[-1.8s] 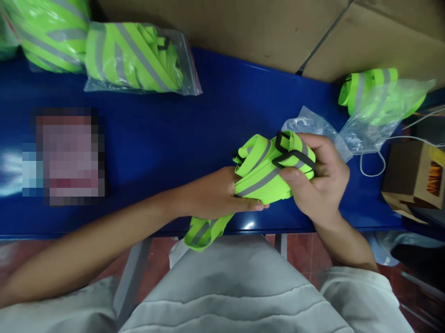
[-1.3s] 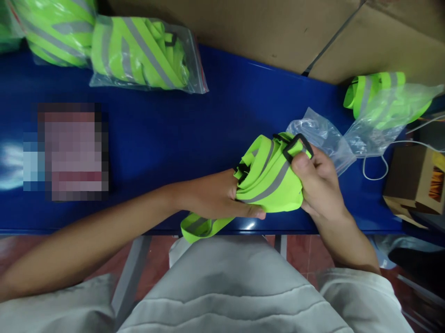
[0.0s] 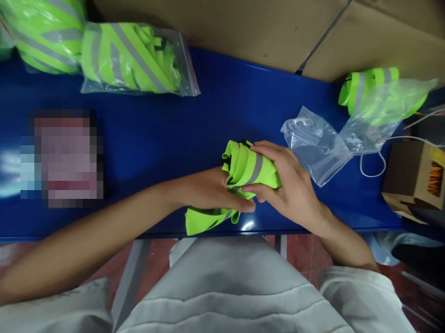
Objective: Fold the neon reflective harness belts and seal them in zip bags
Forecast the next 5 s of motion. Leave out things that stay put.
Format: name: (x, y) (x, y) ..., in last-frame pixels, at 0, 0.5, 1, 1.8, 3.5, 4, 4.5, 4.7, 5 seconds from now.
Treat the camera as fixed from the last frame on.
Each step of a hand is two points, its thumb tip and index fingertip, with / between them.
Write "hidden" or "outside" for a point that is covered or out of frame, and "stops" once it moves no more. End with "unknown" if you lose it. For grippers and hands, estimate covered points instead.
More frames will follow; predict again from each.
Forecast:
neon reflective harness belt: (249, 170) (249, 171) (255, 174) (260, 165) (284, 126) (270, 145) (270, 148) (267, 148) (258, 162)
left hand: (258, 210)/(259, 203) (257, 197)/(249, 195) (268, 207)/(259, 202) (266, 218)/(258, 198) (252, 167)/(234, 140) (260, 186)/(239, 99) (249, 161)/(237, 145) (248, 165)/(238, 173) (244, 178)/(236, 187)
right hand: (244, 187)/(249, 151) (239, 195)/(244, 146) (246, 185)/(254, 148) (257, 184)/(273, 140) unknown

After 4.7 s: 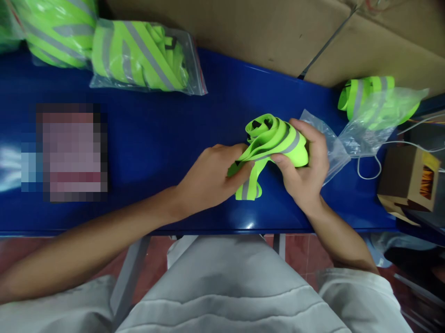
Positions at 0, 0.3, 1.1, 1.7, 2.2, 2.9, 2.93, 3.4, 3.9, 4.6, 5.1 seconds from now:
neon reflective harness belt: (272, 148) (264, 161) (273, 165) (281, 157) (268, 160) (256, 161) (257, 161) (261, 161) (284, 145) (267, 152) outside
left hand: (253, 163)/(243, 171) (249, 176)/(241, 184) (266, 204)/(268, 184) (263, 193)/(256, 188) (266, 205)/(261, 194) (265, 199)/(259, 194) (265, 199)/(258, 196) (270, 195)/(263, 198) (276, 181)/(267, 146) (266, 170)/(252, 150) (303, 178)/(330, 157)
right hand: (273, 161)/(291, 124) (260, 172)/(274, 130) (268, 181)/(296, 140) (289, 165)/(293, 142) (292, 136)/(264, 141) (244, 197)/(255, 132) (243, 196)/(254, 134) (250, 178)/(257, 145) unknown

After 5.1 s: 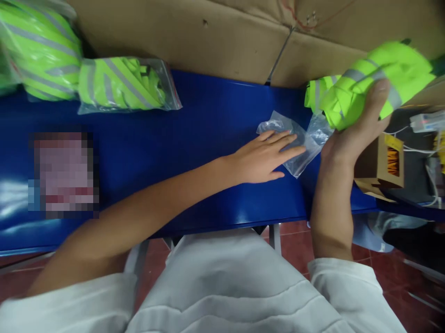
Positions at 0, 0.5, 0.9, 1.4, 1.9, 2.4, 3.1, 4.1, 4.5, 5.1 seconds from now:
neon reflective harness belt: (375, 85) (317, 106) (281, 125) (252, 157) (247, 153) (255, 169) (248, 168) (238, 151) (235, 151) (232, 152)
clear zip bag: (289, 143) (224, 166) (204, 155) (195, 159) (196, 163) (196, 165) (198, 168) (183, 118) (169, 103) (171, 117)
left hand: (278, 171)/(298, 149) (243, 192)/(255, 150) (239, 181)/(236, 129) (239, 181)/(233, 133) (235, 187)/(230, 130) (234, 184)/(238, 140) (236, 188)/(246, 150) (227, 170)/(225, 169) (219, 151)/(216, 129) (229, 162)/(219, 136)
right hand: (383, 86)/(382, 77) (319, 113)/(319, 94) (278, 128)/(270, 120) (246, 168)/(245, 147) (243, 162)/(246, 138) (248, 176)/(243, 156) (241, 173)/(239, 151) (231, 156)/(244, 136) (236, 156)/(247, 139) (227, 159)/(247, 148)

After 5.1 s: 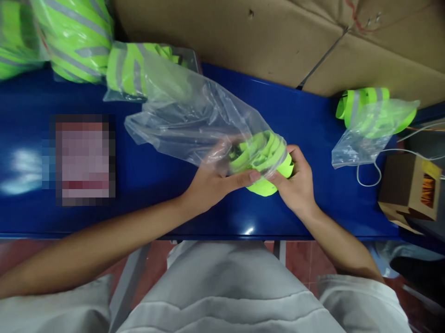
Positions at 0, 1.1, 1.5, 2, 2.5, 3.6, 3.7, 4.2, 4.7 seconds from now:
neon reflective harness belt: (262, 163) (251, 149) (253, 143) (252, 148) (246, 139) (247, 142) (247, 142) (240, 142) (246, 146)
clear zip bag: (207, 118) (210, 110) (222, 108) (216, 114) (216, 102) (230, 116) (230, 114) (237, 137) (246, 144)
left hand: (261, 175)/(250, 143) (259, 164)/(252, 138) (245, 143)/(260, 142) (242, 155)/(263, 151) (248, 141)/(261, 135) (247, 144)/(266, 148) (249, 148)/(266, 152) (247, 147)/(265, 155) (261, 167)/(275, 172)
right hand: (257, 170)/(276, 159) (261, 170)/(281, 149) (265, 162)/(281, 152) (258, 168)/(284, 162) (251, 176)/(264, 152) (254, 171)/(276, 137) (255, 169)/(276, 137) (249, 174)/(268, 144) (256, 164)/(275, 148)

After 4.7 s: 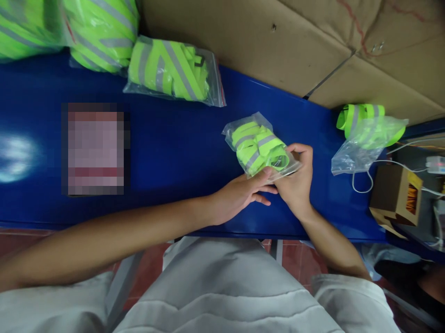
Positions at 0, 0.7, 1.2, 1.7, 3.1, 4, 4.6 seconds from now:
neon reflective harness belt: (259, 148) (259, 149) (276, 188) (256, 193) (244, 205) (247, 202) (248, 203)
clear zip bag: (259, 145) (258, 154) (278, 186) (257, 187) (245, 200) stops
left hand: (276, 168)/(283, 174) (279, 177)/(273, 212) (282, 210)/(286, 169) (276, 170)/(267, 166) (257, 170)/(252, 171) (253, 162)/(255, 164) (259, 173)/(253, 172)
right hand: (266, 166)/(286, 151) (270, 166)/(270, 156) (286, 173)/(281, 171) (285, 157)/(281, 152) (278, 175)/(277, 176) (281, 173)/(281, 175) (278, 177)/(279, 178)

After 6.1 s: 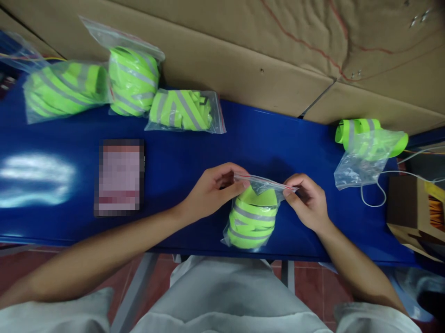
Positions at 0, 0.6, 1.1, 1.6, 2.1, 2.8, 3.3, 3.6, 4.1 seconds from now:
neon reflective harness belt: (252, 217) (246, 224) (245, 227) (245, 236) (247, 237) (247, 239) (247, 240) (248, 240) (251, 232)
clear zip bag: (253, 212) (247, 219) (245, 223) (246, 231) (248, 232) (248, 234) (248, 236) (248, 236) (251, 228)
left hand: (251, 181)/(246, 181) (253, 189)/(248, 189) (254, 194)/(251, 194) (254, 199)/(254, 200) (254, 199)/(256, 201) (254, 201)/(257, 203) (256, 202)/(258, 202) (255, 203)/(257, 203) (249, 192)/(252, 195)
right hand: (283, 190)/(286, 193) (276, 197)/(280, 198) (274, 200)/(277, 200) (266, 203)/(267, 202) (264, 203)/(266, 202) (262, 204)/(263, 203) (262, 204)/(262, 204) (260, 205)/(261, 206) (270, 198)/(270, 199)

